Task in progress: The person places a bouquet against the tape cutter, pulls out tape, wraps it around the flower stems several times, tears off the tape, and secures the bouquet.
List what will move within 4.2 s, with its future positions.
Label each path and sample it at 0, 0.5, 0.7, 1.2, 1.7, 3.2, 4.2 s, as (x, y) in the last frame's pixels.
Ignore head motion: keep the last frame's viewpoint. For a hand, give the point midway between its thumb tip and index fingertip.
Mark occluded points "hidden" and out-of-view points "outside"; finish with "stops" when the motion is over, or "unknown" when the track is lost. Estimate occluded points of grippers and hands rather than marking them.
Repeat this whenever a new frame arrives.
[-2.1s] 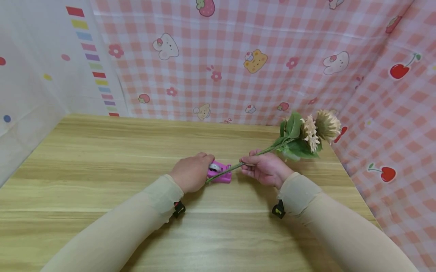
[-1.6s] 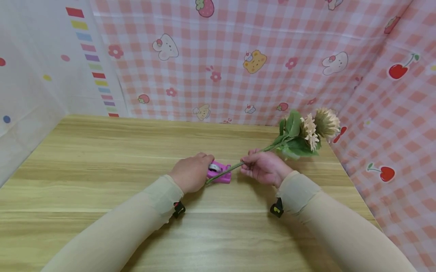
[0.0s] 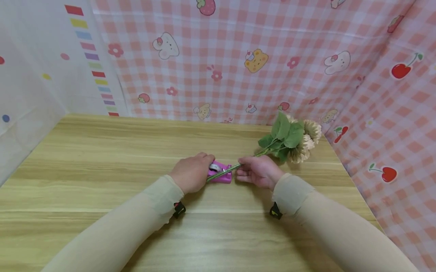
artificial flower bouquet: (281, 143) (283, 141) (282, 140) (285, 141) stops

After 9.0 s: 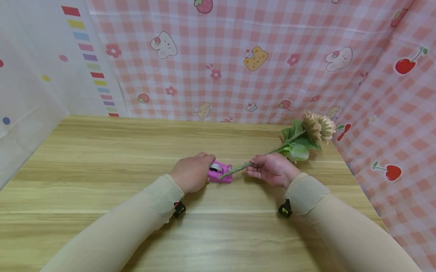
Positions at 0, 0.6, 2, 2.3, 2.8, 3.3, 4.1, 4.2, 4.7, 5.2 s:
artificial flower bouquet: (294, 141) (295, 141) (300, 144) (300, 144) (297, 146) (297, 152) stops
right hand: (247, 160) (250, 159) (252, 161) (252, 161) (257, 160) (231, 168) (233, 172) stops

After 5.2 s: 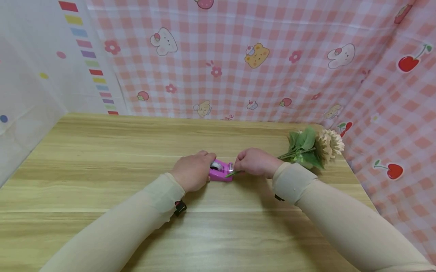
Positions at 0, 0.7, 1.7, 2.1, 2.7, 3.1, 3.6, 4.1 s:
artificial flower bouquet: (300, 151) (299, 151) (300, 153) (302, 155) (304, 157) (305, 161) (303, 163) (282, 152)
right hand: (234, 170) (233, 171) (232, 171) (239, 176) (238, 176) (243, 185) (246, 184) (247, 187)

